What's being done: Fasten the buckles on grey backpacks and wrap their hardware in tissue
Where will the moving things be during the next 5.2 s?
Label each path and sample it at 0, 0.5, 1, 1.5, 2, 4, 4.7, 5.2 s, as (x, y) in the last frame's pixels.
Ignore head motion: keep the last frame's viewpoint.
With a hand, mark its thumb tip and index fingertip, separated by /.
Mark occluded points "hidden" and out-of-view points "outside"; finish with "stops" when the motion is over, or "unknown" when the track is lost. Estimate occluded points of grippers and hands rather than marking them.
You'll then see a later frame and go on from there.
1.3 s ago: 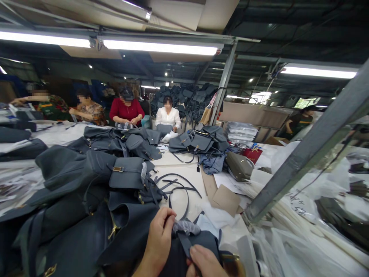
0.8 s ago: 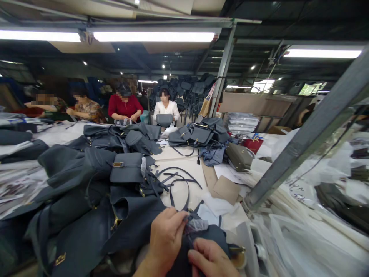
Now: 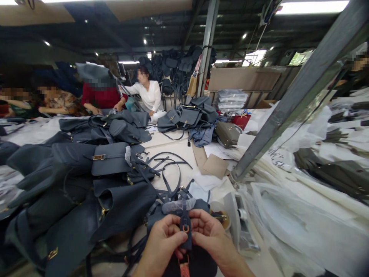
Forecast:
grey backpack with gold buckle: (182, 239) (181, 238) (179, 236) (181, 236) (180, 235) (187, 230) (179, 216) (163, 180)
left hand: (189, 234)/(185, 229) (184, 224)/(185, 227) (187, 231)/(185, 230) (183, 223)/(184, 225) (185, 224)/(184, 224) (169, 207)/(176, 214) (167, 191)/(161, 206) (150, 157)/(148, 161)
right hand: (186, 235)/(186, 218) (189, 238)/(188, 211) (185, 228)/(189, 208) (184, 230)/(189, 219) (178, 232)/(184, 229) unknown

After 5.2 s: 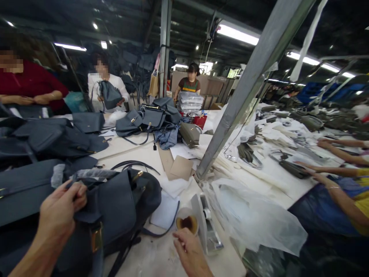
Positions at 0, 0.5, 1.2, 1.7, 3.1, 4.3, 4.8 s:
grey backpack with gold buckle: (112, 215) (124, 194) (132, 193) (125, 192) (131, 195) stops
white tissue sheet: (165, 211) (165, 211) (162, 208) (161, 207) (163, 192) (119, 208) (118, 200)
left hand: (89, 186)/(83, 194) (107, 176)/(102, 179) (111, 182)/(111, 180) (104, 181)/(104, 179) (107, 181)/(109, 183) (122, 187)/(118, 197) (121, 187)/(119, 193)
right hand: (174, 241)/(171, 236) (180, 227)/(176, 220) (170, 212)/(166, 214) (171, 207)/(169, 208) (157, 192)/(156, 189) (124, 180)/(128, 184) (125, 176)/(126, 171)

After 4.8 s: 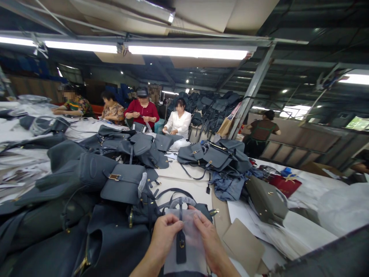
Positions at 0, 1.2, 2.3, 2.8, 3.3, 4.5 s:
grey backpack with gold buckle: (189, 237) (200, 244) (199, 241) (198, 241) (201, 247) (202, 254)
white tissue sheet: (184, 242) (192, 234) (187, 236) (188, 240) (188, 244) (187, 246)
left hand: (183, 224)/(179, 229) (192, 215)/(191, 216) (190, 217)/(186, 219) (187, 226)/(188, 221) stops

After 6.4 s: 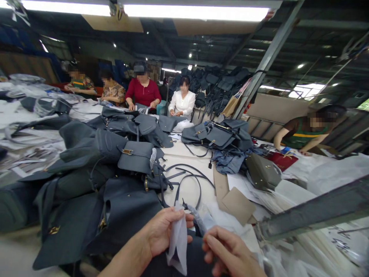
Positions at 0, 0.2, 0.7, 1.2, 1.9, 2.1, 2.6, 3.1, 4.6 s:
grey backpack with gold buckle: (190, 258) (189, 253) (187, 255) (184, 260) (183, 252) (183, 253) (189, 253) (193, 252) hidden
white tissue sheet: (178, 240) (176, 238) (175, 241) (170, 242) (171, 233) (171, 232) (173, 241) (177, 242) hidden
left hand: (185, 211)/(186, 213) (183, 208)/(188, 215) (177, 236)/(179, 237) (171, 243)/(168, 247) (159, 255)/(168, 252) (161, 253)/(169, 252) (179, 221)/(175, 228) (182, 230)/(180, 237) unknown

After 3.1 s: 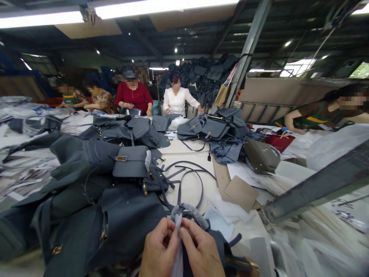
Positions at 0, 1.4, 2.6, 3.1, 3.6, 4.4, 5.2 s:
grey backpack with gold buckle: (193, 252) hidden (197, 268) (195, 267) (195, 267) (196, 263) (196, 272)
white tissue sheet: (177, 245) hidden (179, 249) (183, 239) (179, 244) (177, 256) (170, 270)
right hand: (180, 228)/(176, 220) outside outside (192, 252)/(202, 263) (182, 240)/(190, 250) (179, 240)/(179, 228) (179, 232)/(178, 216)

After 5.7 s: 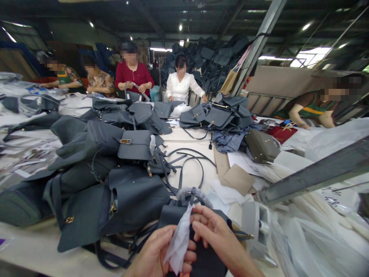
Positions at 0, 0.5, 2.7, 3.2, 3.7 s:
grey backpack with gold buckle: (195, 240) (193, 237) (198, 139) (152, 102) (152, 102)
white tissue sheet: (179, 240) (181, 238) (201, 138) hidden hidden
grey backpack with gold buckle: (138, 151) (138, 151) (138, 151) (138, 151) (149, 139)
left hand: (177, 228)/(187, 234) (179, 235)/(187, 239) unknown
right hand: (191, 223)/(187, 211) (186, 251)/(186, 208) (206, 105)/(206, 105) unknown

